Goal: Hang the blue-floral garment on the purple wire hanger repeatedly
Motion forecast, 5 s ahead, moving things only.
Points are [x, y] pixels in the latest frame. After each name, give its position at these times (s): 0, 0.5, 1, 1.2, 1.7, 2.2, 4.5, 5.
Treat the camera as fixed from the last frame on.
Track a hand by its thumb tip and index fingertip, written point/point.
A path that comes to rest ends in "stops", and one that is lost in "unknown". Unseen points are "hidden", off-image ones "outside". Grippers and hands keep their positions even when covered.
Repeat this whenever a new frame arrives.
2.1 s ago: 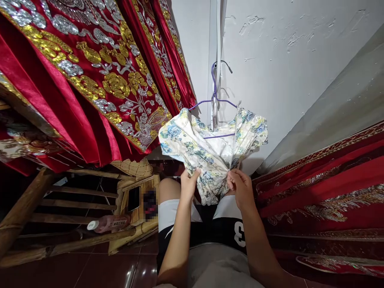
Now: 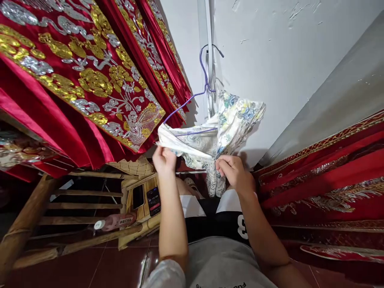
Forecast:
blue-floral white garment: [217, 138] [230, 151] [227, 196] [226, 189] [206, 157] [208, 160] [192, 203] [205, 170]
purple wire hanger: [206, 98] [207, 98] [207, 98] [207, 98] [207, 98] [223, 95] [157, 147] [222, 125]
left hand: [161, 142]/[164, 139] [205, 158]/[209, 162] [235, 178]/[239, 172] [219, 180]/[220, 185] [191, 163]/[184, 174] [173, 151]/[171, 152] [159, 110]/[176, 134] [218, 133]/[216, 132]
right hand: [219, 163]/[219, 172] [234, 168]/[237, 176] unknown

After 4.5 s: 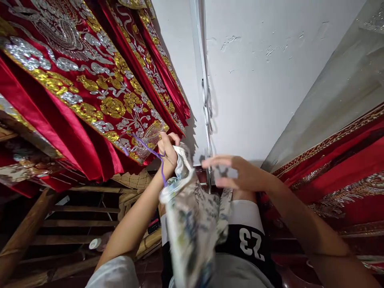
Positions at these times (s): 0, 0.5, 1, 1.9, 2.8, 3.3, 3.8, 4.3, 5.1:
blue-floral white garment: [192, 212] [204, 180] [201, 155] [203, 157] [213, 151] [211, 154] [209, 152] [213, 146] [220, 186]
purple wire hanger: [161, 158] [216, 139] [204, 111] [210, 114] stops
left hand: [162, 127]/[177, 147] [215, 145]/[213, 144] [187, 170]/[185, 164] [204, 185]/[195, 176] [212, 187]/[213, 190] [207, 129]/[209, 125] [214, 126]/[213, 129] unknown

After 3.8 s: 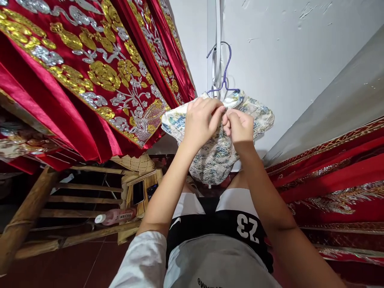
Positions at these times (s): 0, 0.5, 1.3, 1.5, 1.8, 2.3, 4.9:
blue-floral white garment: [216, 140] [219, 134] [224, 176] [222, 189] [221, 185] [212, 158] [223, 145]
right hand: [223, 112]/[225, 126] [228, 152]/[228, 162] [234, 158]/[228, 168] [227, 165]/[219, 174] [221, 186]/[223, 184] [221, 126]/[217, 122] [281, 118]/[259, 129]

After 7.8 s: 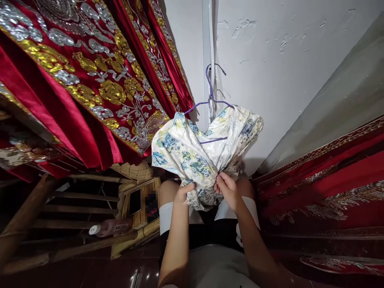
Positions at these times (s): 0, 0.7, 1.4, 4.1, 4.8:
blue-floral white garment: [205, 156] [212, 148] [208, 147] [218, 193] [200, 166]
left hand: [196, 180]/[198, 170] [215, 181]/[216, 178] [210, 155]/[213, 151] unknown
right hand: [215, 175]/[216, 183] [212, 171]/[213, 182] [214, 121]/[214, 127] [220, 191]/[218, 187] [226, 141]/[224, 143]

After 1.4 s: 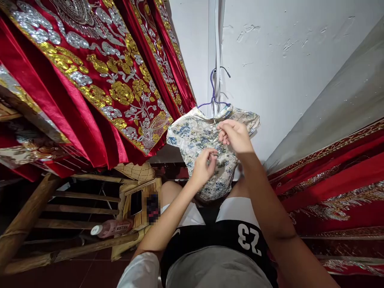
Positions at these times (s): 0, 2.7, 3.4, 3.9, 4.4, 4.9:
blue-floral white garment: [213, 148] [223, 193] [204, 168] [213, 164] [217, 157] [224, 153]
purple wire hanger: [214, 105] [214, 105] [214, 105] [227, 113] [217, 109] [215, 107]
right hand: [219, 123]/[219, 128] [226, 192]/[223, 188] [230, 143]/[228, 145] [247, 145]/[242, 133] [263, 126]/[260, 112] unknown

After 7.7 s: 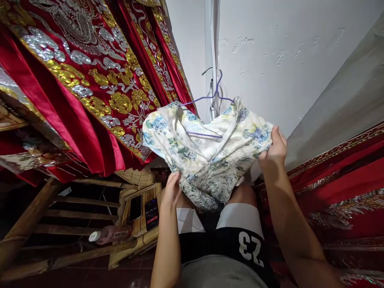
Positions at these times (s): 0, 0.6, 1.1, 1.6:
blue-floral white garment: [207, 154] [210, 160] [206, 159] [217, 153]
purple wire hanger: [215, 104] [219, 116] stops
left hand: [178, 171]/[183, 168] [212, 192]/[209, 180] [202, 185]/[186, 174] [216, 185]/[219, 188]
right hand: [273, 126]/[269, 128] [227, 178]/[227, 185] [221, 181]/[223, 195] [221, 147]/[221, 155]

